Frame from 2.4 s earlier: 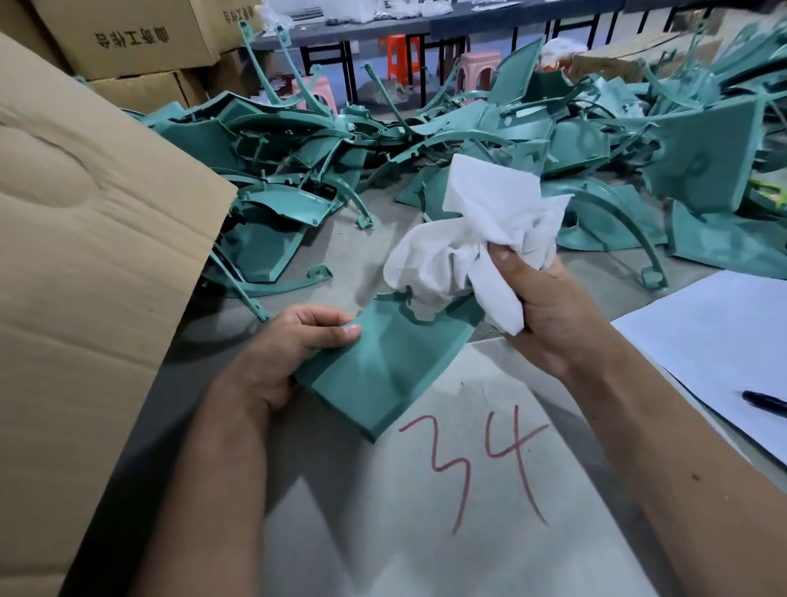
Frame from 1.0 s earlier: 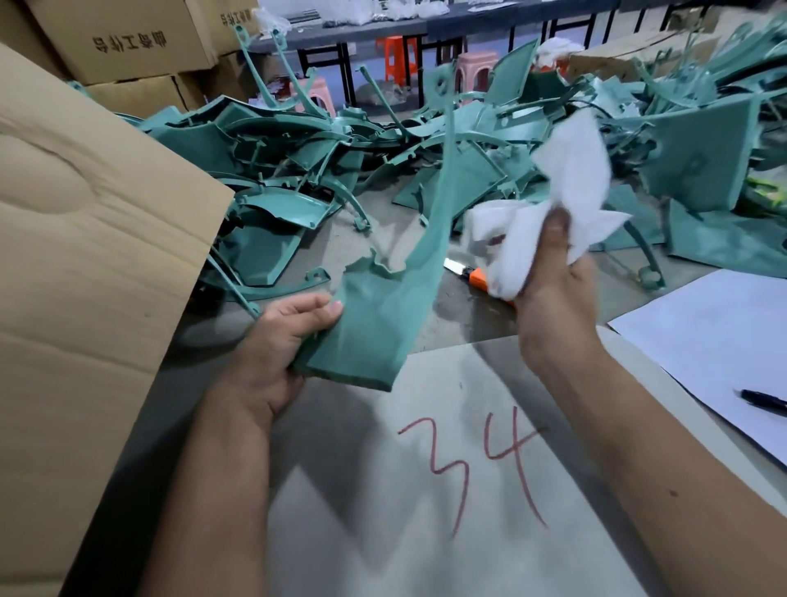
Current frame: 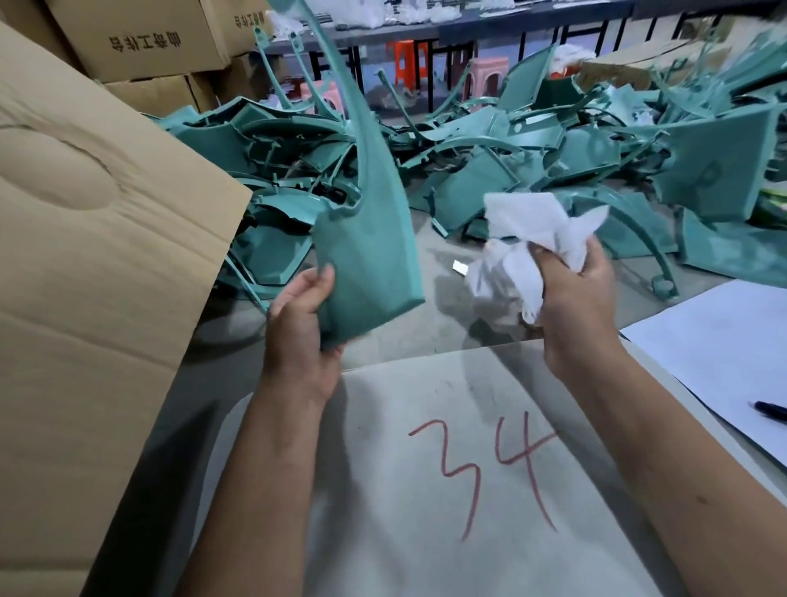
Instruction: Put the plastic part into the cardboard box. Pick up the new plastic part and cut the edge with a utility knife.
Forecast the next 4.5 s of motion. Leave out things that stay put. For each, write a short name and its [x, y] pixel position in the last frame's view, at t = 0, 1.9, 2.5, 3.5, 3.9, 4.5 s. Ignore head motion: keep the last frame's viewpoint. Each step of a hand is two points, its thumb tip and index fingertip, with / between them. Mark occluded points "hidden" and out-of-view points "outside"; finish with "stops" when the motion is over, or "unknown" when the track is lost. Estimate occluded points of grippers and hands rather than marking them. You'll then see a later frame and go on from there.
teal plastic part: [366, 252] outside hidden hidden hidden hidden
white cloth: [526, 252] hidden [462, 411] stops
orange utility knife: [462, 268] [462, 268] [462, 268] [487, 231] [515, 227] [518, 239]
teal plastic part: [293, 207] [293, 207] [293, 207] [328, 202] [374, 219] [429, 263]
right hand: [530, 240]/[529, 234] outside [475, 265]/[483, 258] [476, 253]/[494, 238] [503, 239]/[504, 242] [476, 251]/[484, 249]

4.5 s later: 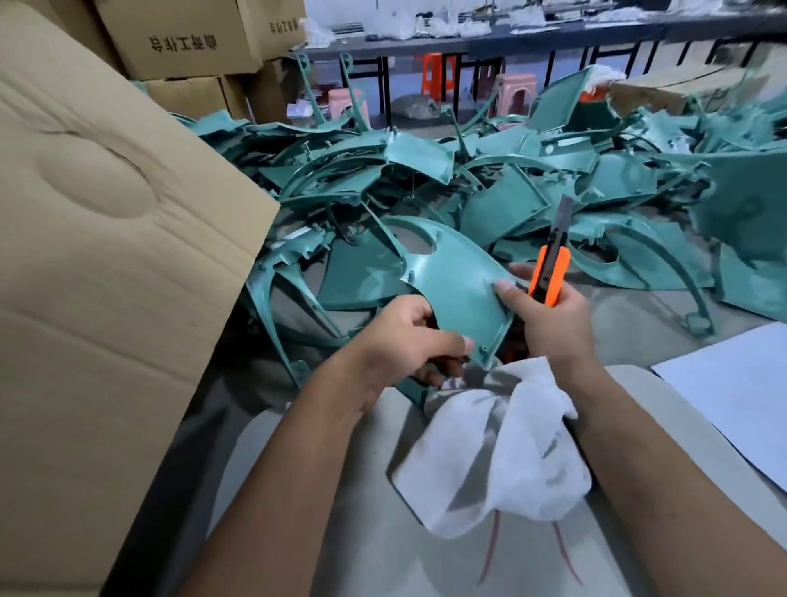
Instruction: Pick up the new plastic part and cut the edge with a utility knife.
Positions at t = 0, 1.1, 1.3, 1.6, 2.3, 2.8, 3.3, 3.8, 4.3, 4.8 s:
orange utility knife: [551, 265] [650, 256] [609, 258] [551, 260] [558, 270] [485, 287] [449, 320] [516, 281] [493, 290] [599, 262]
teal plastic part: [457, 283] [520, 267] [494, 260] [462, 252] [469, 227] [371, 232] [397, 268] [386, 268] [393, 270] [378, 262]
left hand: [472, 346]/[472, 333] [438, 298]/[447, 278] [413, 276]/[436, 274] [443, 283]/[421, 246] [462, 277]/[458, 258] [341, 248]/[346, 252] [371, 293]/[380, 290] [354, 298]/[362, 296] [364, 293]/[370, 293] [344, 285]/[360, 289]
right hand: [506, 273]/[514, 272] [591, 260]/[599, 250] [552, 255]/[568, 241] [513, 268]/[529, 296] [499, 280]/[498, 292] [477, 301]/[477, 319] [448, 332]/[469, 350] [513, 288]/[522, 318] [490, 302]/[503, 324] [590, 269]/[594, 307]

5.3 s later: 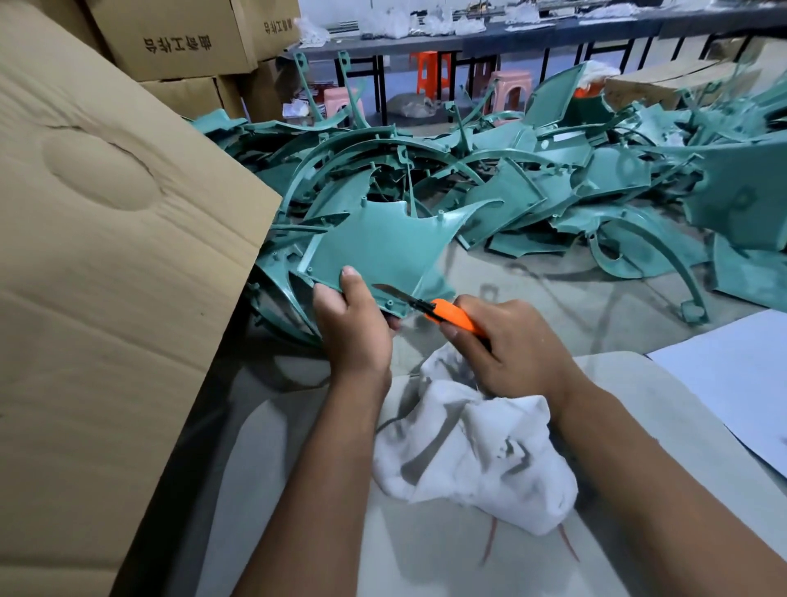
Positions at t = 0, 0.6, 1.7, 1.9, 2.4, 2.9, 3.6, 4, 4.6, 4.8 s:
orange utility knife: [448, 313] [570, 248] [468, 313] [468, 311] [535, 300] [532, 299] [539, 297] [511, 305] [546, 290] [544, 289]
teal plastic part: [381, 249] [389, 247] [388, 310] [378, 315] [390, 324] [405, 324] [401, 326] [391, 325] [400, 325] [398, 324]
left hand: [340, 271]/[355, 283] [348, 265]/[361, 265] [346, 291]/[350, 291] [341, 293]/[335, 295] [355, 288]/[356, 293] [372, 293]/[374, 303] [360, 292]/[368, 300] [352, 290]/[360, 301] [358, 292]/[366, 306] [356, 293]/[361, 309]
right hand: [446, 320]/[466, 338] [560, 256]/[560, 294] [475, 315]/[490, 334] [474, 312]/[492, 330] [537, 301]/[545, 293] [534, 301]/[544, 296] [549, 299]/[553, 294] [519, 307]/[523, 299] [555, 294]/[558, 289] [552, 292]/[556, 290]

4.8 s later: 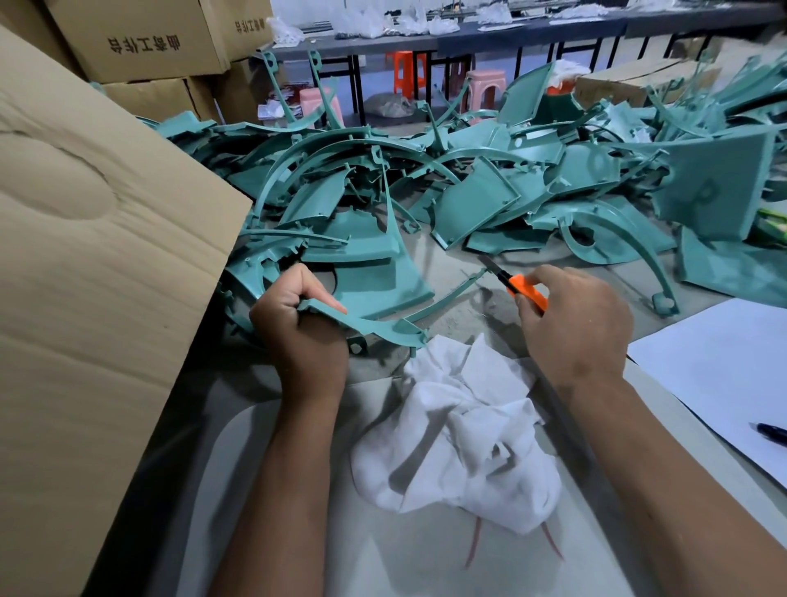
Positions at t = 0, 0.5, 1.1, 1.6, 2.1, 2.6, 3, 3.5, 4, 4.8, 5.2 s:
orange utility knife: [520, 286] [504, 297] [454, 311] [456, 321] [465, 322] [472, 294] [467, 300] [455, 317] [464, 309] [483, 280] [519, 252]
teal plastic part: [374, 327] [370, 324] [366, 325] [361, 327] [361, 331] [358, 313] [362, 314] [363, 316] [369, 313] [388, 298] [387, 261]
left hand: [329, 298]/[335, 313] [317, 304]/[330, 311] [315, 298]/[331, 302] [314, 305]/[328, 307] [313, 313]/[327, 311] [308, 305]/[322, 301] [316, 297]/[326, 297] [311, 305]/[324, 304] [311, 306]/[328, 309] [343, 310]/[357, 304] [383, 268]/[393, 266]
right hand: [528, 289]/[532, 287] [513, 298]/[512, 292] [461, 313]/[453, 300] [459, 321]/[445, 307] [475, 322]/[458, 316] [482, 293]/[472, 279] [482, 295]/[463, 277] [470, 313]/[444, 300] [476, 305]/[454, 288] [498, 282]/[485, 263] [519, 252]/[520, 268]

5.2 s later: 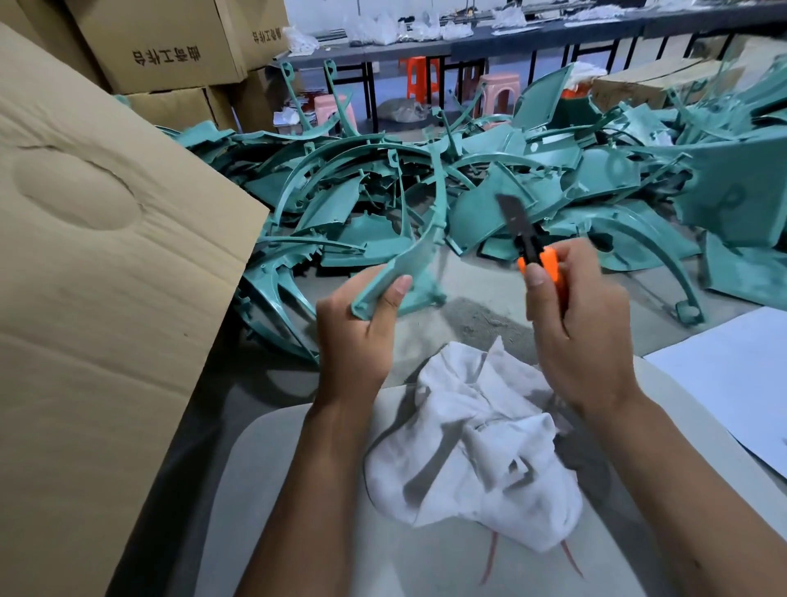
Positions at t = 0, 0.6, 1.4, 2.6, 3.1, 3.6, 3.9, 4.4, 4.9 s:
orange utility knife: [537, 260] [494, 284] [520, 268] [552, 281] [464, 315] [522, 279] [505, 288] [472, 314] [595, 254]
teal plastic part: [403, 268] [415, 282] [455, 295] [456, 278] [400, 227] [422, 229] [424, 222] [425, 233] [460, 244]
left hand: [399, 275]/[409, 274] [411, 285]/[412, 277] [456, 294]/[448, 308] [417, 300]/[425, 278] [380, 258]/[384, 255] [398, 262]/[401, 258] [398, 257]/[403, 255] [393, 259]/[398, 253] [412, 278]/[424, 261]
right hand: [538, 260]/[538, 276] [492, 284]/[507, 309] [522, 266]/[536, 292] [508, 288]/[533, 290] [458, 316]/[480, 332] [517, 275]/[525, 301] [496, 282]/[507, 302] [467, 304]/[478, 320] [592, 246]/[601, 288]

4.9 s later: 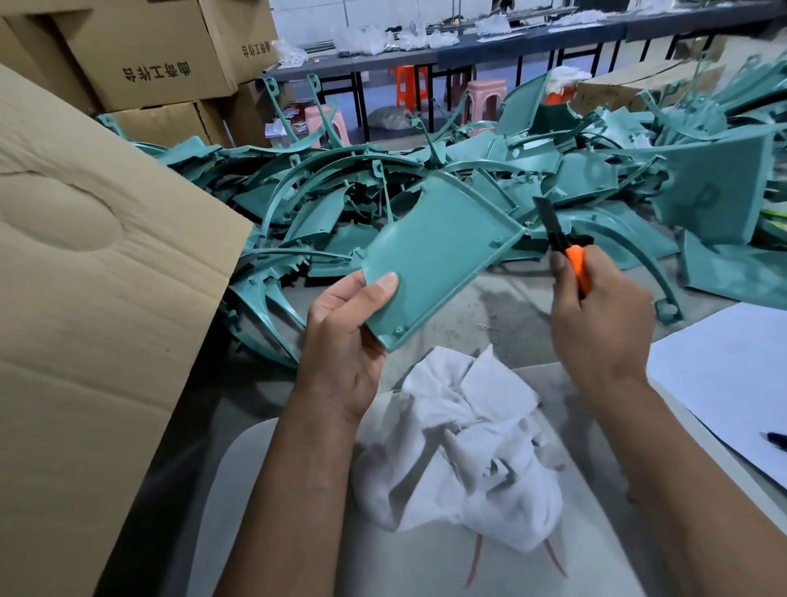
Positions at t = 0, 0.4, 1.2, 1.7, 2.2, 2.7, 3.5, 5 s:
orange utility knife: [569, 257] [513, 303] [568, 286] [540, 267] [525, 274] [507, 280] [478, 298] [528, 278]
teal plastic part: [437, 252] [432, 236] [448, 307] [411, 279] [404, 278] [405, 269] [430, 245] [428, 304]
left hand: [391, 287]/[403, 269] [438, 293]/[419, 262] [382, 333]/[416, 310] [354, 329]/[390, 296] [353, 320]/[380, 288] [367, 306]/[387, 296] [380, 304]/[416, 292] [414, 331]/[431, 307]
right hand: [566, 250]/[576, 290] [467, 290]/[493, 304] [553, 241]/[541, 283] [531, 262]/[533, 309] [517, 266]/[528, 308] [498, 274]/[522, 317] [470, 296]/[489, 330] [514, 272]/[534, 308]

